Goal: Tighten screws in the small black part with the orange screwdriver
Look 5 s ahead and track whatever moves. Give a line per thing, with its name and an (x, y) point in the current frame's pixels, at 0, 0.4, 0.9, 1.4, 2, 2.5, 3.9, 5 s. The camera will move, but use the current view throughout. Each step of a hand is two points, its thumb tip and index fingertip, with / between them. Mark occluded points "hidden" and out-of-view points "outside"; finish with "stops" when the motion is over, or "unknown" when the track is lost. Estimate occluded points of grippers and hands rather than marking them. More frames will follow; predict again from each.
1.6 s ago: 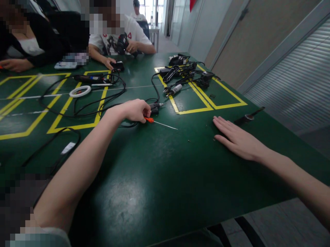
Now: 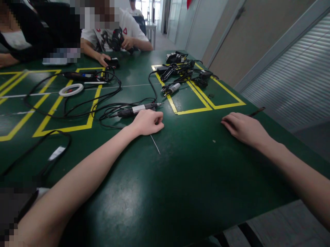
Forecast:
black plastic cover piece: hidden hidden (243, 123) (282, 102) (254, 115) (251, 114) hidden hidden
right hand: (221, 123)/(221, 125) (237, 120)/(234, 121) (236, 124)/(238, 121) (273, 105)/(278, 102) (242, 114)/(261, 109) (237, 120)/(254, 113) (224, 125)/(224, 126) (249, 117)/(250, 120)

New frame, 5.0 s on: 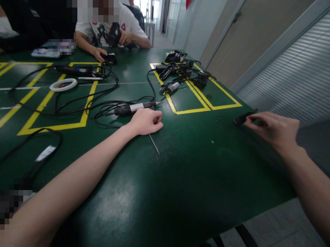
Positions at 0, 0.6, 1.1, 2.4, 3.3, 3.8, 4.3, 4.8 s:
right hand: (246, 118)/(246, 121) (241, 120)/(242, 120) (243, 119)/(243, 118) (240, 119)/(243, 119) (232, 124)/(259, 110) (231, 123)/(251, 109) (234, 124)/(251, 105) (224, 118)/(221, 120)

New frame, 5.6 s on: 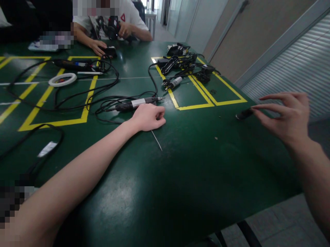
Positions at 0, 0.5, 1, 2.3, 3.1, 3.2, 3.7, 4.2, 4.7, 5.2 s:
right hand: (249, 109)/(250, 109) (245, 113)/(246, 114) (244, 114)/(245, 115) (242, 117)/(246, 120) (241, 116)/(247, 114) (237, 117)/(251, 107) (231, 120)/(251, 102) (233, 121)/(250, 101) (247, 113)/(282, 85) (224, 117)/(217, 117)

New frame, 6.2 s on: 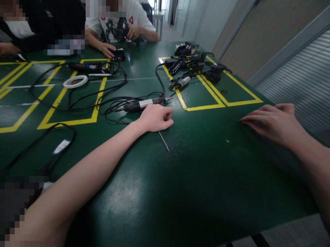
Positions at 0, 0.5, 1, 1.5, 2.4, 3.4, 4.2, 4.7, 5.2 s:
right hand: (245, 121)/(239, 123) (248, 120)/(240, 121) (243, 122)/(239, 123) (241, 126)/(239, 127) (251, 124)/(251, 125) (266, 116)/(260, 115) (263, 116)/(263, 117) (263, 118)/(262, 120) (261, 119)/(264, 122)

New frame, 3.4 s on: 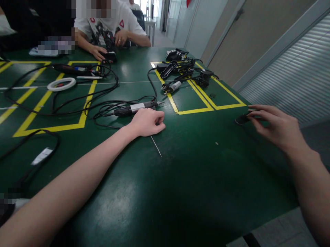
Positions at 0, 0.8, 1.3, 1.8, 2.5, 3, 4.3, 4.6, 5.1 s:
small black part with rod: (244, 119) (244, 119) (244, 119) (244, 119) (246, 118) hidden (245, 120) (239, 125) (229, 146)
left hand: (161, 124)/(157, 126) (161, 124)/(158, 126) (161, 124)/(158, 126) (161, 124)/(158, 126) (161, 124)/(158, 125) (161, 123)/(158, 125) (160, 123)/(158, 124) (187, 128)/(189, 115) (219, 156)/(211, 134)
right hand: (249, 119)/(244, 118) (247, 119)/(247, 120) (247, 121)/(246, 123) (245, 122)/(248, 125) (242, 127)/(253, 103) unknown

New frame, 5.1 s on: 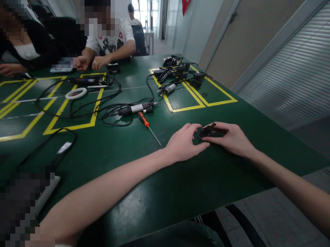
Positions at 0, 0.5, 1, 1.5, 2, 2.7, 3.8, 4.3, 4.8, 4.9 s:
orange-handled screwdriver: (148, 126) (148, 126) (148, 126) (146, 131) (154, 125) (182, 136) (197, 121) (185, 120) (172, 121) (173, 120)
small black part with rod: (207, 131) (189, 140) (170, 146) (160, 148) (161, 148) (155, 148) (153, 150) (153, 151) (154, 149) (154, 148)
left hand: (209, 145)/(203, 128) (196, 147)/(193, 137) (177, 153)/(176, 148) (170, 156)/(167, 148) (170, 158)/(169, 149) (163, 158)/(159, 147) (162, 162)/(159, 149) (164, 164)/(158, 152) (163, 160)/(159, 149) (163, 158)/(158, 148)
right hand: (199, 138)/(201, 134) (187, 148)/(188, 145) (177, 154)/(170, 152) (137, 125)/(144, 120) (149, 115)/(150, 110) (176, 126)/(177, 115) (188, 123)/(192, 100) (173, 128)/(176, 99) (164, 132)/(166, 90) (165, 129)/(167, 75)

